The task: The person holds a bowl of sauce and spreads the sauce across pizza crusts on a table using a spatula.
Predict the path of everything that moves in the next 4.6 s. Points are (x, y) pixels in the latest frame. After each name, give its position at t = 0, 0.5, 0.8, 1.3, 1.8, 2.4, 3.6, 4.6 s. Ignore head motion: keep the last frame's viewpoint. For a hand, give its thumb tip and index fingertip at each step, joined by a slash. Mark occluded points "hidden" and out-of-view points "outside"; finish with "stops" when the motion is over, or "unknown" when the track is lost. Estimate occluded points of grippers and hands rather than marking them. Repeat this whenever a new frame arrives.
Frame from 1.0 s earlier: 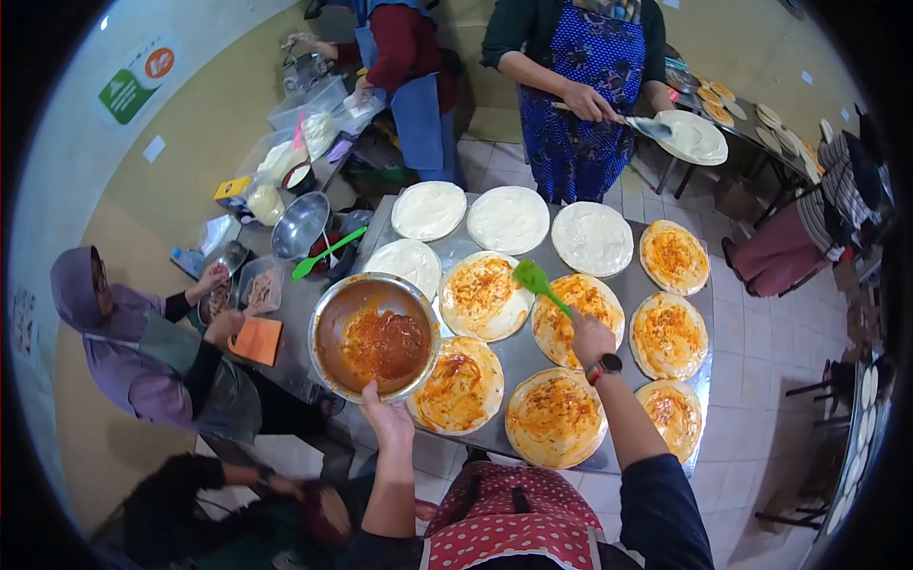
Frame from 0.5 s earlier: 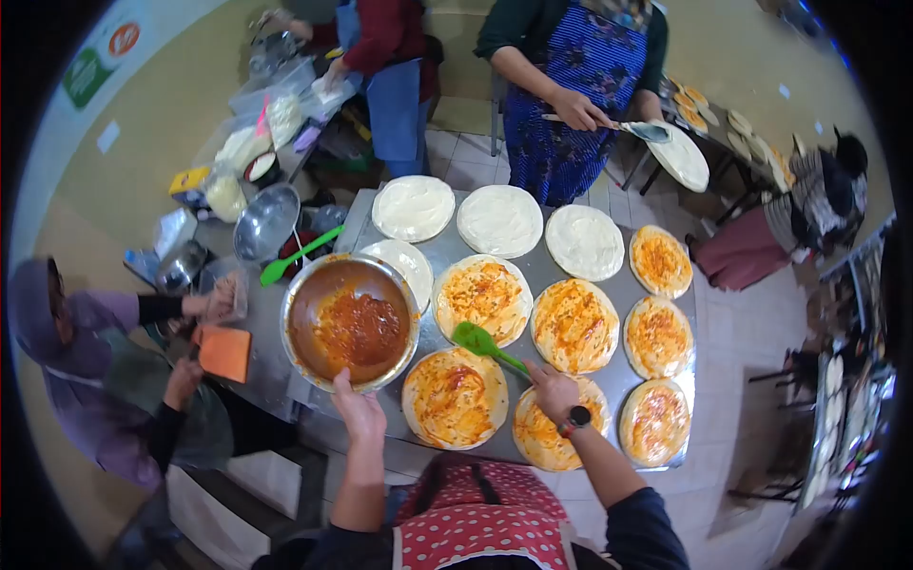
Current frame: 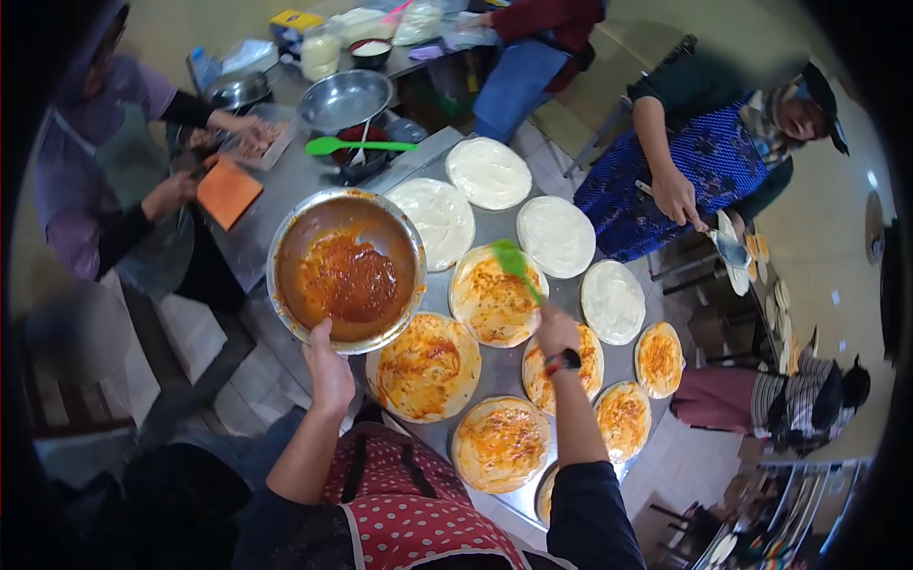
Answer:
steel bowl of red sauce: (347, 271) (398, 296) (434, 257) (378, 190) (363, 228) (503, 322) (286, 176) (272, 166)
green silicone spatula: (519, 272) (523, 372) (494, 366) (480, 276) (563, 359) (502, 368) (440, 211) (418, 267)
left hand: (323, 321)/(324, 306) (382, 343)/(380, 325) (411, 299)/(404, 282) (344, 219)/(344, 210) (331, 262)/(337, 252) (460, 343)/(438, 305) (254, 202)/(263, 197) (241, 193)/(247, 190)
right hand: (549, 319)/(544, 304) (553, 416)/(554, 404) (520, 418)/(522, 400) (494, 333)/(499, 321) (579, 412)/(583, 392) (524, 420)/(520, 412) (421, 265)/(430, 252) (435, 315)/(442, 304)

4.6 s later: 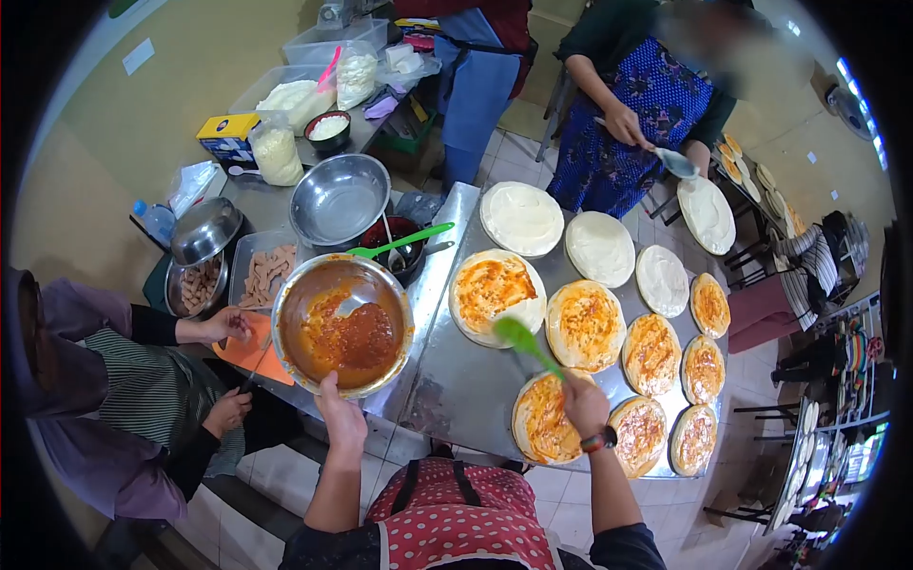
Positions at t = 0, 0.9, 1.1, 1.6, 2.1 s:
steel bowl of red sauce: (342, 325) (358, 321) (357, 326) (362, 328) (424, 312)
green silicone spatula: (528, 346) (530, 318) (545, 303) (559, 316) (510, 374)
left hand: (332, 372)/(327, 359) (343, 367)/(336, 352) (341, 373)/(332, 357) (345, 375)/(336, 358) (400, 360)/(394, 339)
right hand: (565, 381)/(563, 368) (556, 375)/(555, 358) (563, 354)/(562, 339) (575, 358)/(577, 355) (538, 420)/(539, 409)

